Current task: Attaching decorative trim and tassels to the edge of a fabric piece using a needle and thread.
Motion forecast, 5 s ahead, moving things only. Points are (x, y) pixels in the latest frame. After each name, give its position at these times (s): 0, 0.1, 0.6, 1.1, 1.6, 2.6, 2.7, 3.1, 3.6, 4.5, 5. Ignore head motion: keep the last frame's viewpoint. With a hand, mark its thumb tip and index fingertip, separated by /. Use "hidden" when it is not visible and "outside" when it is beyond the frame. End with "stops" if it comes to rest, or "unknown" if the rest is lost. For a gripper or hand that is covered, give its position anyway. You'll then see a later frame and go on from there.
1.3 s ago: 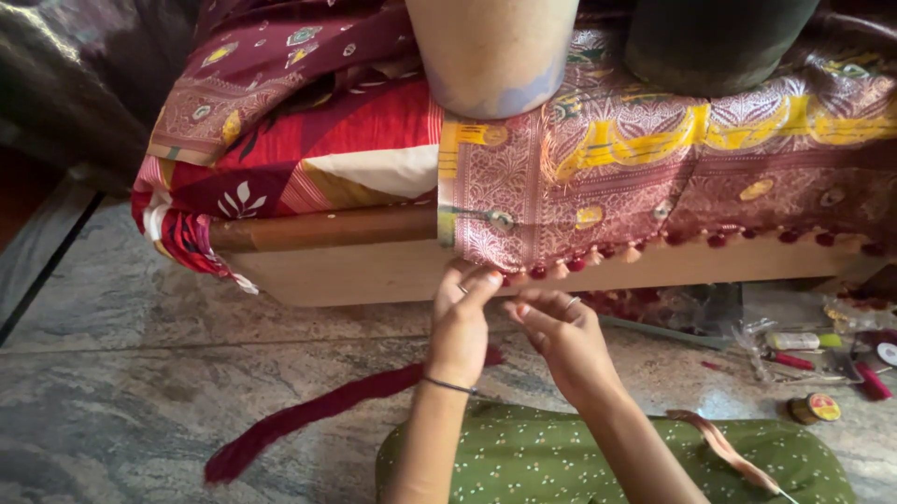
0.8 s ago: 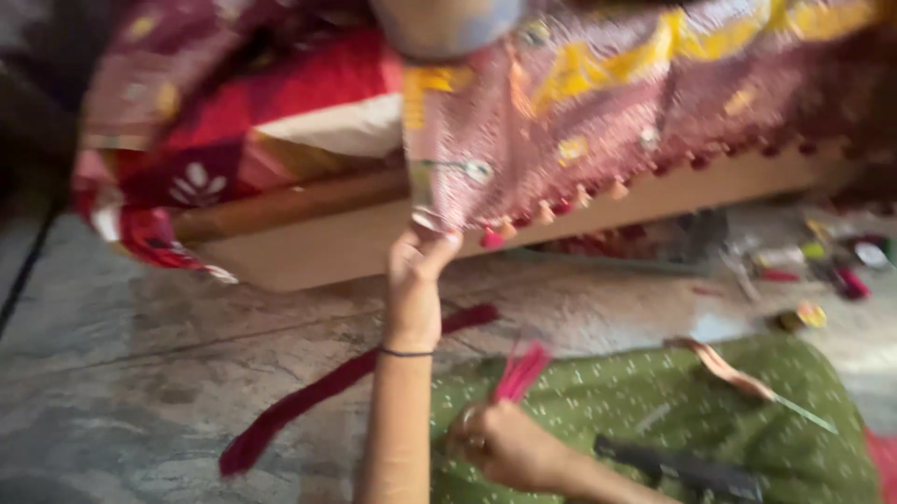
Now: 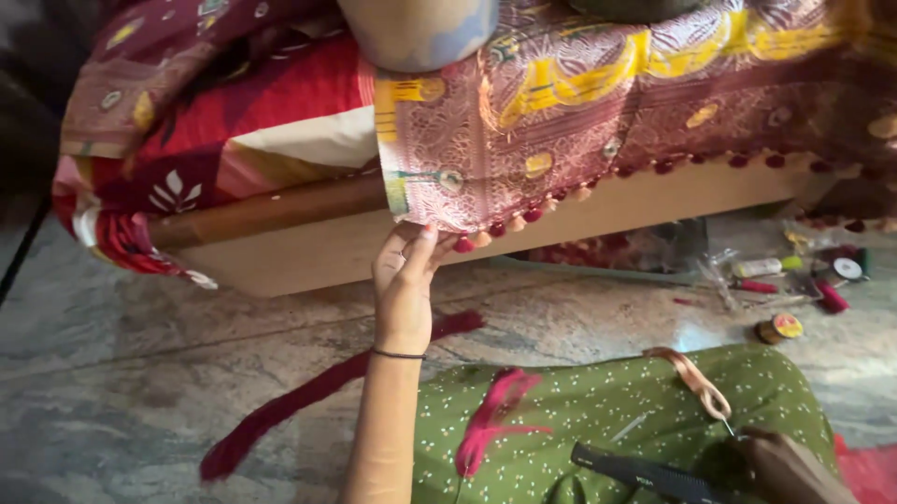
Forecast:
needle with peach thread bundle: (701, 384) (708, 381) (450, 335) (428, 293) (404, 291) (399, 294) (399, 301) (415, 288) (428, 286) (416, 279) (406, 294)
left hand: (428, 229)/(437, 216) (426, 230)/(433, 221) (431, 244)/(436, 250) (420, 249)/(437, 246) (421, 252)/(441, 250) (413, 249)/(419, 244) (411, 246)/(422, 248) (414, 247)/(419, 245) (418, 246)/(430, 243) (419, 245)/(439, 257) (425, 244)/(437, 250)
right hand: (745, 469)/(724, 455) (726, 447)/(698, 426) (469, 288)/(465, 278) (447, 272)/(443, 257) (445, 273)/(440, 259) (437, 265)/(431, 267) (435, 267)/(428, 269) (450, 273)/(446, 263) (449, 270)/(448, 253) (448, 266)/(441, 262) (445, 262)/(437, 258)

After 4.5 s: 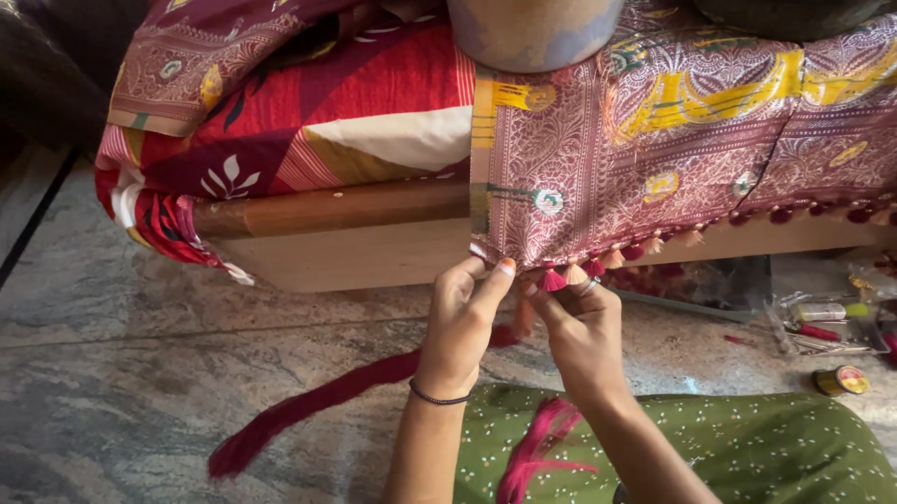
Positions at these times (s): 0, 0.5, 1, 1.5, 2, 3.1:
needle with peach thread bundle: (524, 312) (515, 331) (512, 315) (537, 308) (544, 302) (609, 155)
left hand: (509, 263)/(530, 279) (514, 261)/(524, 269) (512, 252)/(523, 275) (534, 274)/(545, 261) (535, 268)/(550, 263) (542, 282)/(561, 271)
right hand: (529, 286)/(522, 281) (529, 283)/(520, 276) (545, 276)/(534, 274) (558, 262)/(557, 248) (554, 236)/(552, 226) outside

